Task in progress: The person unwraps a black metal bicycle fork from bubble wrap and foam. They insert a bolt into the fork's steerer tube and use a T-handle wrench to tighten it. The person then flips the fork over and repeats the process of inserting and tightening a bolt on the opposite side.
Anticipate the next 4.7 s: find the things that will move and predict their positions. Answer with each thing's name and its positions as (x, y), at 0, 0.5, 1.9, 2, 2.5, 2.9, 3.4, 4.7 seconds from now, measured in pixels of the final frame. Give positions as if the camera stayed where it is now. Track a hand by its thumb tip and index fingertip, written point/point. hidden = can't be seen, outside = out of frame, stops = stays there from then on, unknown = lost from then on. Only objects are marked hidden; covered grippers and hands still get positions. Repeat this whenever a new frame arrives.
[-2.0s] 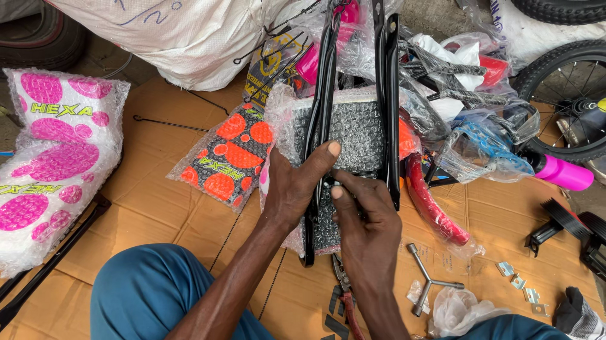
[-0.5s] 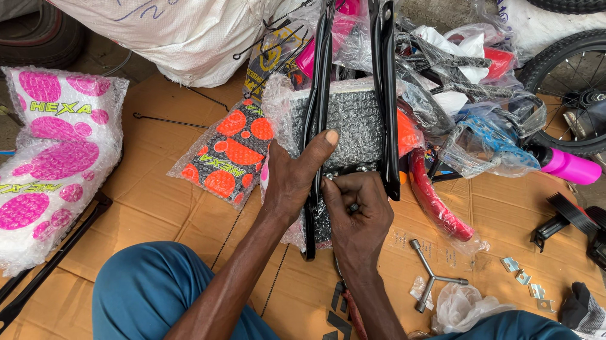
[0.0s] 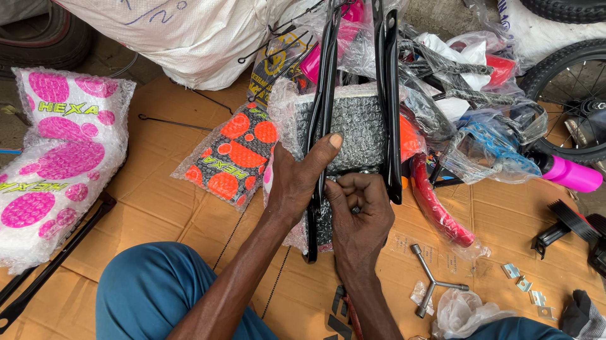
left hand: (337, 142)/(330, 145) (336, 141)/(329, 137) (335, 142)/(324, 132) (335, 142)/(324, 130) (335, 145)/(324, 130) (336, 145)/(326, 136) (336, 149)/(319, 123) (331, 150)/(321, 141)
right hand: (328, 185)/(339, 186) (329, 189)/(332, 174) (328, 197)/(336, 191) (327, 197)/(335, 192) (330, 187)/(335, 189) (331, 189)/(335, 185) stops

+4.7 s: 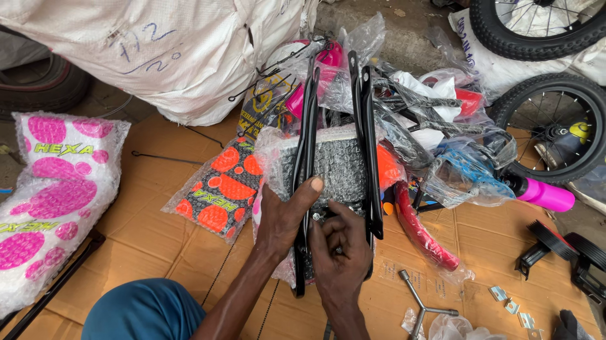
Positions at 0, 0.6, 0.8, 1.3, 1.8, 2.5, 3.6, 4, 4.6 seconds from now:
black metal bicycle rack with bubble-wrapped cushion: (333, 178) (341, 186) (341, 182) (345, 184) (345, 184) (346, 185) (343, 178) stops
small silver nut: hidden hidden hidden hidden hidden (394, 270) (357, 212) stops
left hand: (318, 183)/(310, 172) (323, 188)/(312, 165) (323, 188)/(316, 167) (323, 187)/(316, 170) (327, 189)/(317, 164) (327, 188)/(314, 168) (329, 181)/(325, 177) (328, 181)/(326, 177) (327, 181)/(322, 174)
right hand: (315, 222)/(326, 212) (316, 224)/(323, 225) (315, 228)/(324, 221) (318, 227)/(324, 218) (367, 215)/(378, 207) (397, 248)/(392, 231) (357, 223)/(362, 207) (352, 222)/(364, 213) (351, 229)/(367, 226)

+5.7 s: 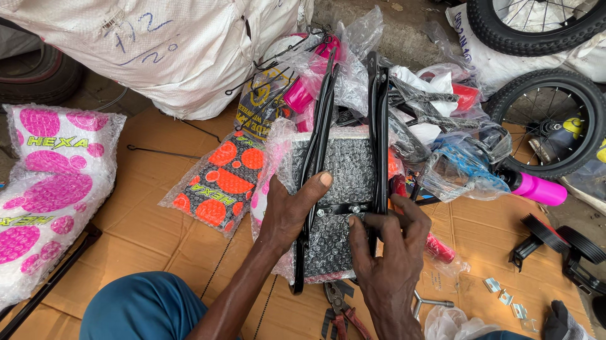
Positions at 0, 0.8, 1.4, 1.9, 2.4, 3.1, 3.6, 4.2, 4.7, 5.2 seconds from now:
black metal bicycle rack with bubble-wrapped cushion: (341, 177) (344, 180) (346, 187) (348, 183) (333, 178) (346, 177) (356, 184) (370, 191) (377, 201) (376, 199)
Y-shaped metal socket wrench: (420, 300) (420, 300) (420, 300) (420, 300) (420, 300) (440, 294) (406, 270) (421, 277) (417, 288) (408, 299)
small silver nut: (320, 212) (322, 216) (323, 224) (323, 222) (315, 216) hidden hidden hidden hidden hidden
small silver nut: (356, 209) (357, 213) (358, 222) (357, 218) (351, 209) (361, 212) hidden hidden hidden hidden
left hand: (327, 180)/(324, 171) (329, 186)/(325, 184) (333, 194)/(326, 183) (331, 193)/(322, 184) (321, 184)/(313, 165) (332, 199)/(319, 185) (340, 222)/(342, 212) (358, 229)/(345, 204) (367, 241)/(349, 206) (367, 244)/(354, 215)
right hand: (350, 226)/(364, 219) (354, 213)/(362, 210) (356, 227)/(363, 220) (358, 226)/(363, 217) (400, 251)/(406, 232) (436, 290)/(439, 285) (415, 283)/(409, 261) (427, 272)/(439, 271) (423, 288)/(425, 289) (417, 297)/(440, 288)

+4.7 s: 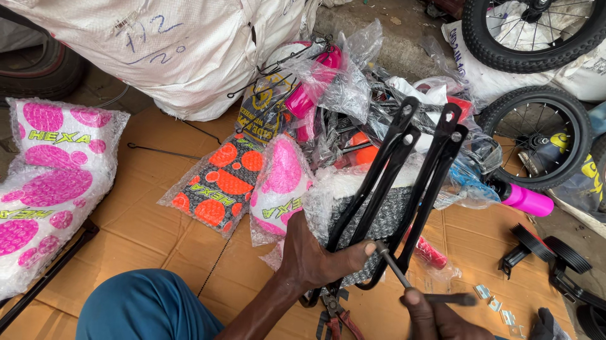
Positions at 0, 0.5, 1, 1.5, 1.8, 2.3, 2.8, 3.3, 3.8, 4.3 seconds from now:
black metal bicycle rack with bubble-wrapped cushion: (379, 208) (378, 207) (367, 201) (359, 193) (365, 192) (362, 193) (363, 193) (367, 197) (355, 190) (331, 187)
Y-shaped metal socket wrench: (414, 295) (405, 306) (412, 288) (404, 278) (403, 287) (408, 271) (414, 275) (413, 283) (389, 297) (343, 289)
left hand: (369, 247)/(351, 212) (369, 250)/(355, 221) (362, 239)/(341, 207) (350, 227)/(348, 214) (354, 228)/(339, 208) (352, 233)/(339, 215) (356, 230)/(340, 207) (358, 237)/(340, 205) (341, 220)/(326, 197) (320, 209)/(303, 186)
right hand: (419, 296)/(420, 297) (412, 305)/(435, 296) (394, 300)/(421, 275) (413, 276)/(397, 290) (407, 279)/(442, 282) (415, 270)/(429, 280) (403, 296)/(431, 252) (419, 263)/(399, 292) (375, 286)/(374, 276) (336, 281)/(339, 256)

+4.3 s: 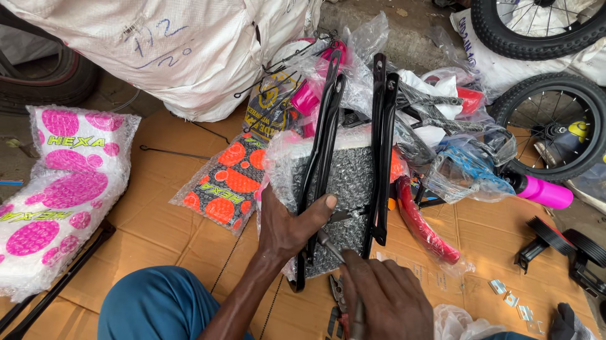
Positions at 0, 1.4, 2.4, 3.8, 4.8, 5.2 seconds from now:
black metal bicycle rack with bubble-wrapped cushion: (343, 179) (321, 159) (304, 144) (297, 144) (309, 149) (313, 151)
Y-shaped metal socket wrench: (352, 274) (318, 246) (317, 249) (321, 239) (307, 251) (310, 259)
left hand: (332, 201)/(315, 179) (310, 208)/(292, 160) (298, 193)/(281, 164) (286, 176)/(268, 134) (297, 190)/(281, 154) (302, 191)/(285, 151)
right hand: (349, 272)/(352, 247) (328, 238)/(315, 238) (322, 249)/(330, 243) (312, 242)/(311, 230) (305, 224)/(287, 226) (293, 230)/(299, 211)

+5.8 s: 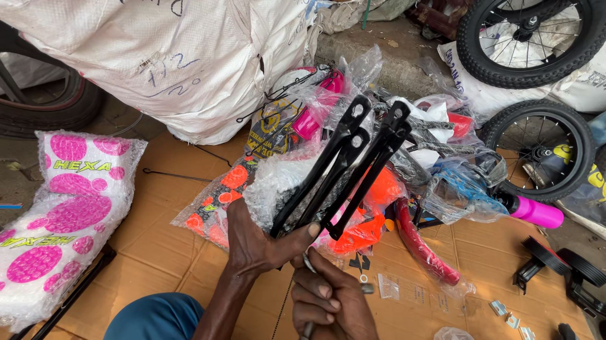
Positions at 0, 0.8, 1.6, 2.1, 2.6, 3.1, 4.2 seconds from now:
black metal bicycle rack with bubble-wrapped cushion: (322, 184) (349, 224) (333, 245) stops
Y-shaped metal socket wrench: (314, 288) (358, 279) (360, 285) (359, 287) (353, 284) (358, 288) (363, 285)
left hand: (316, 227)/(296, 195) (371, 236)/(353, 175) (384, 244)/(355, 235) (383, 243)/(357, 235) (382, 244)/(357, 233) (381, 246)/(355, 233) (380, 251)/(354, 235)
right hand: (319, 256)/(303, 264) (350, 268)/(358, 258) (353, 282)/(357, 270) (354, 271)/(346, 280) (348, 276)/(354, 282) (351, 268)/(348, 281) (358, 255)/(350, 267)

